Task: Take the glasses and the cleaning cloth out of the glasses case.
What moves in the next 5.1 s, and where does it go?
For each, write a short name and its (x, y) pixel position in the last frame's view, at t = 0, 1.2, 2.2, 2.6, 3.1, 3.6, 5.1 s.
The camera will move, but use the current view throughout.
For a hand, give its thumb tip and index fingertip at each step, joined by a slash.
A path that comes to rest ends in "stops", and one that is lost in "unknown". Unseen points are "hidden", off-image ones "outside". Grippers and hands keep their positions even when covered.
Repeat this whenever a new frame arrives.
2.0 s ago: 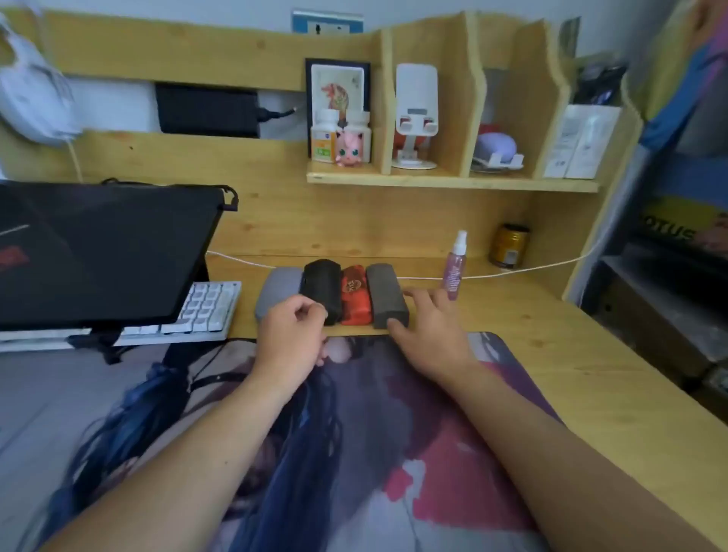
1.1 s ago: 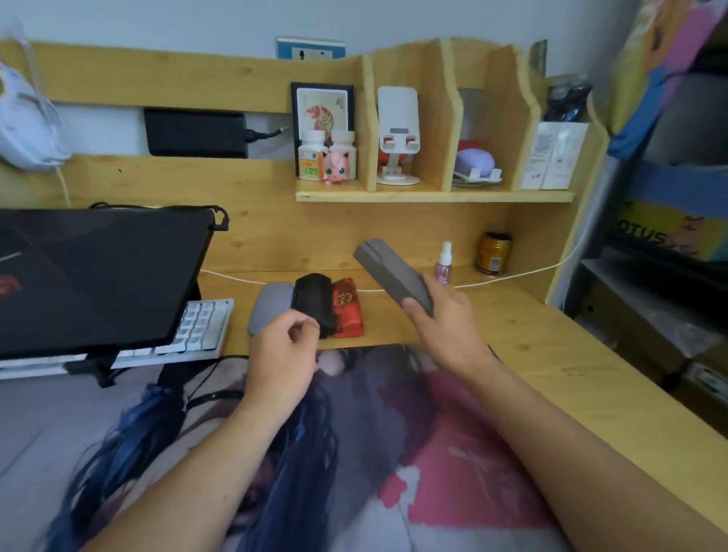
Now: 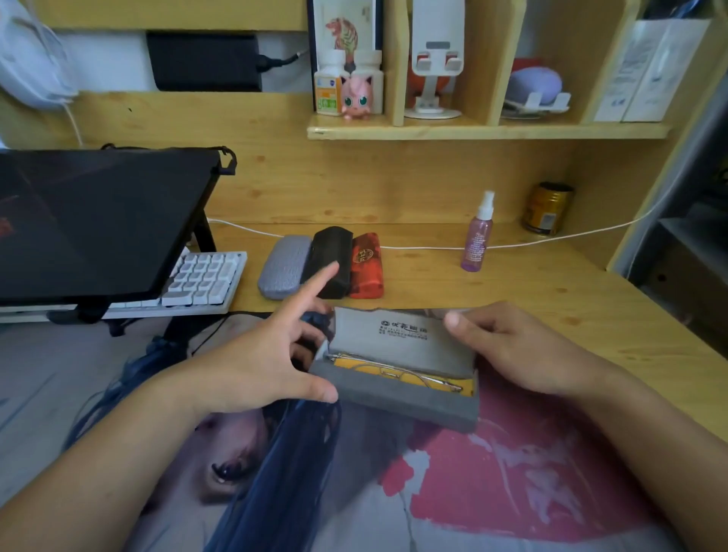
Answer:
grey glasses case: (398, 370) (392, 363) (319, 253) (322, 259) (404, 287) (422, 302) (428, 379)
wire-frame glasses: (392, 373) (386, 352) (388, 324) (394, 350) (413, 364) stops
yellow cleaning cloth: (404, 377) (404, 377) (404, 377) (404, 377) (404, 377) (404, 377) (443, 377)
left hand: (339, 401)/(346, 268) (350, 391)/(360, 326) (301, 283)/(275, 262) (305, 293)/(279, 268) (359, 334)/(343, 275) (371, 357)/(368, 303) (358, 377)/(378, 302)
right hand: (437, 315)/(460, 353) (399, 340)/(402, 349) (426, 327)/(437, 350) (445, 373)/(448, 389) (493, 262)/(489, 263) (469, 319)/(475, 313) (380, 336)/(372, 330)

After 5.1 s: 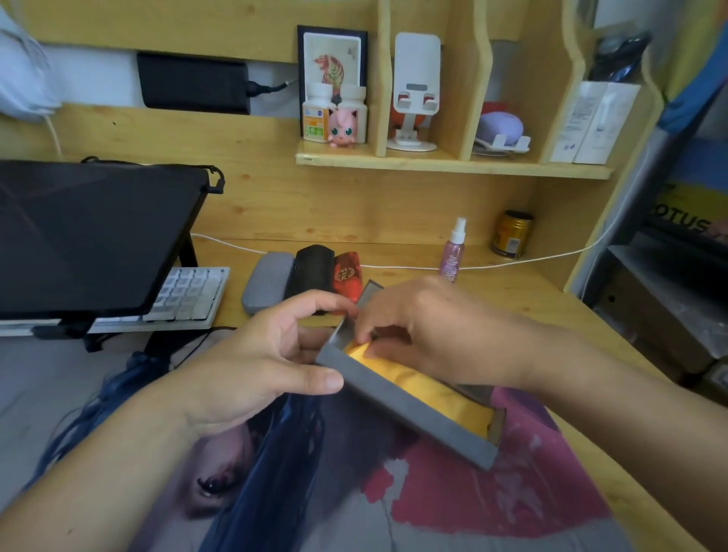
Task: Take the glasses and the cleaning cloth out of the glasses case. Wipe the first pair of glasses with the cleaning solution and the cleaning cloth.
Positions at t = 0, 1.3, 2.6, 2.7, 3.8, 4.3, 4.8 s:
grey glasses case: (409, 389) (280, 351) hidden hidden (285, 312) stops
yellow cleaning cloth: (421, 389) (350, 329) (338, 489) (341, 450) (255, 347) (315, 335) (315, 335)
purple spray bottle: (453, 253) (453, 253) (453, 253) (453, 253) (453, 253) (505, 291) (528, 296)
clear bottle cap: (461, 225) (461, 225) (461, 225) (461, 225) (461, 225) (515, 253) (526, 271)
left hand: (345, 389)/(364, 320) (244, 340)/(243, 322) (355, 318)/(376, 341) (288, 301)/(317, 327) (338, 315)/(354, 312) (358, 367)/(336, 376) (366, 386)/(336, 392)
right hand: (364, 350)/(357, 345) (313, 244)/(346, 262) (341, 338)/(323, 303) (349, 337)/(327, 308) (449, 262)/(482, 244) (486, 284)/(491, 273) (485, 317)/(480, 313)

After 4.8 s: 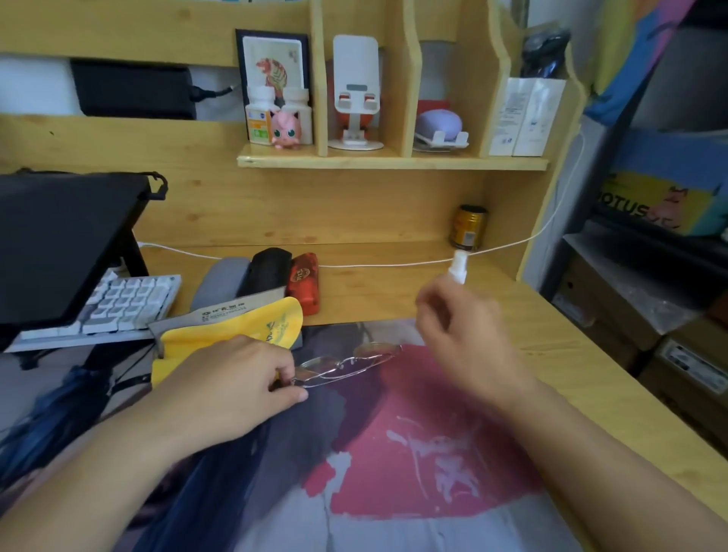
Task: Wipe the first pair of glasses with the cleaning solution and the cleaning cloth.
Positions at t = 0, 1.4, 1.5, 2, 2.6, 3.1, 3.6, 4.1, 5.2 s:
wire-frame glasses: (345, 364) (356, 350) stops
purple spray bottle: (455, 282) (452, 286) (452, 286) (449, 299) (340, 312) (340, 329) (290, 297) (317, 312) (440, 305)
clear bottle cap: (460, 259) (459, 260) (459, 260) (460, 260) (377, 257) (397, 301) hidden hidden hidden
left hand: (311, 383)/(280, 391) (295, 351)/(295, 356) (295, 352)/(296, 362) (289, 316)/(281, 338) (359, 341)/(361, 289) (357, 355)/(348, 324) (304, 321)/(307, 318) (317, 317)/(340, 302) (292, 386)/(303, 363)
right hand: (425, 306)/(419, 303) (419, 343)/(408, 338) (420, 340)/(409, 337) (440, 280)/(457, 267) (380, 283)/(370, 255) (390, 297)/(386, 305) (463, 284)/(466, 293) (353, 260)/(334, 252) (447, 254)/(433, 263)

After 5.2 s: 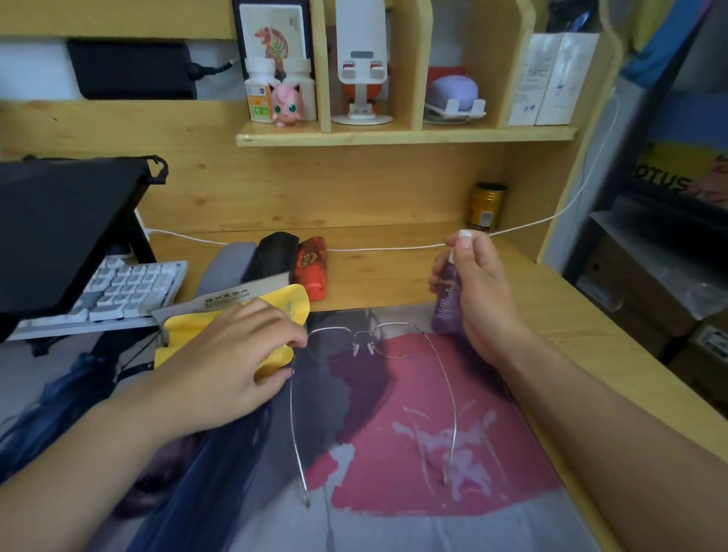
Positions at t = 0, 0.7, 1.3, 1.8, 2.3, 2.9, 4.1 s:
wire-frame glasses: (363, 340) (307, 294) (302, 277) (311, 281) (309, 279) (289, 253) (306, 262)
purple spray bottle: (452, 290) (454, 301) (402, 326) (396, 330) (351, 326) (356, 317) (393, 293)
left hand: (295, 374)/(305, 352) (245, 284)/(244, 286) (248, 286)/(254, 287) (255, 289)/(259, 288) (262, 289)/(264, 289) (241, 274)/(233, 278) (265, 301)/(265, 298)
right hand: (460, 235)/(445, 245) (469, 242)/(445, 269) (387, 238)/(377, 324) (380, 253)/(379, 326) (341, 265)/(357, 363) (352, 259)/(360, 352) (401, 246)/(387, 317)

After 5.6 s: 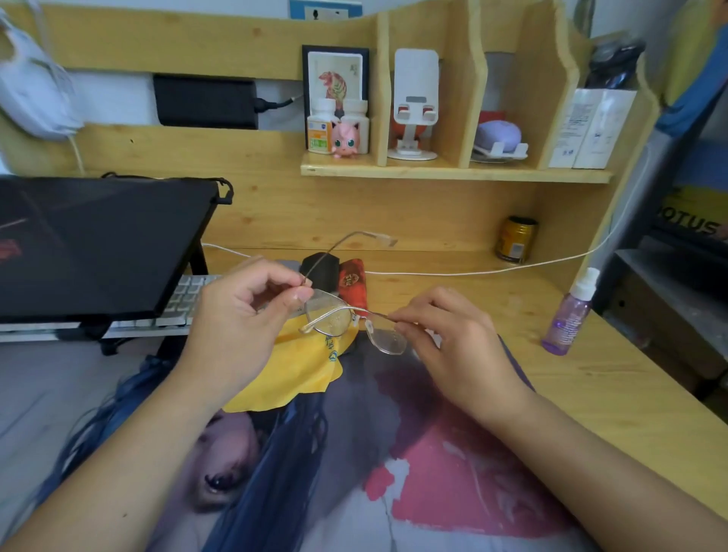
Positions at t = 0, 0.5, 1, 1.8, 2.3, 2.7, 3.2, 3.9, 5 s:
wire-frame glasses: (358, 322) (326, 309) (335, 359) (385, 373) (398, 383) (406, 389) (395, 420) (396, 437) (387, 429)
yellow cleaning cloth: (293, 364) (293, 364) (281, 365) (438, 313) (412, 360) (405, 358) (387, 394) (369, 432) (359, 427)
left hand: (305, 291)/(309, 288) (276, 270)/(280, 264) (299, 305)/(304, 302) (347, 319)/(348, 316) (355, 324)/(360, 317) (363, 330)/(367, 327) (364, 342)/(368, 335) (381, 356)/(384, 354) (377, 341)/(373, 335)
right hand: (402, 321)/(391, 314) (429, 329)/(412, 316) (344, 315)/(361, 317) (434, 271)/(444, 277) (383, 328)/(387, 347) (385, 337)/(383, 321) (367, 378)/(367, 382) (382, 420)/(350, 401) (371, 409)/(329, 363)

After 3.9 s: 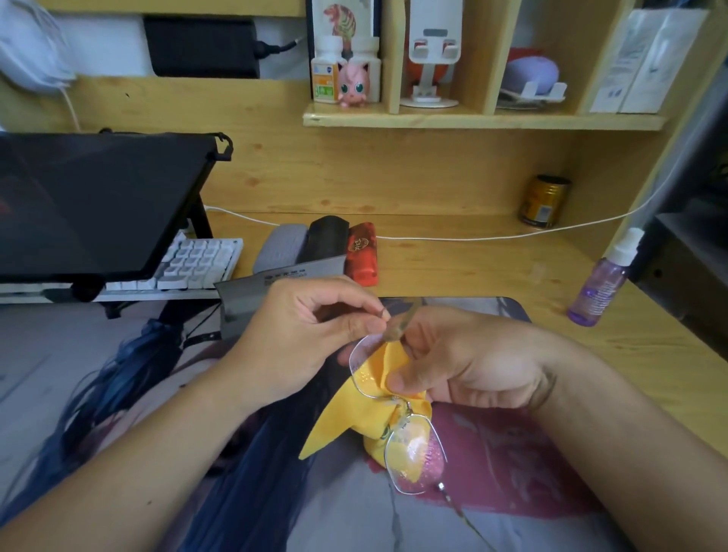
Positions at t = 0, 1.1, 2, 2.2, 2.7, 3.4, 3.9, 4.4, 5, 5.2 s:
wire-frame glasses: (400, 410) (390, 401) (425, 390) (410, 370) (385, 383) (386, 405) (394, 428) (423, 388) (396, 347) (394, 351)
yellow cleaning cloth: (370, 404) (358, 398) (381, 383) (376, 361) (389, 390) (370, 406) (382, 423) (384, 370) (470, 291) (505, 283)
left hand: (386, 322)/(389, 320) (382, 306)/(377, 298) (384, 303)/(394, 301) (373, 288)/(374, 284) (375, 297)/(372, 296) (384, 307)/(382, 305) (394, 322)/(398, 318) (379, 293)/(387, 291) (355, 276)/(361, 280) (358, 274)/(365, 286)
right hand: (387, 391)/(352, 370) (375, 379)/(331, 329) (368, 341)/(357, 298) (372, 315)/(366, 283) (373, 370)/(349, 310) (352, 372)/(340, 337) (372, 408)/(332, 355) (369, 326)/(362, 272) (476, 218)/(499, 238) (508, 203)/(521, 249)

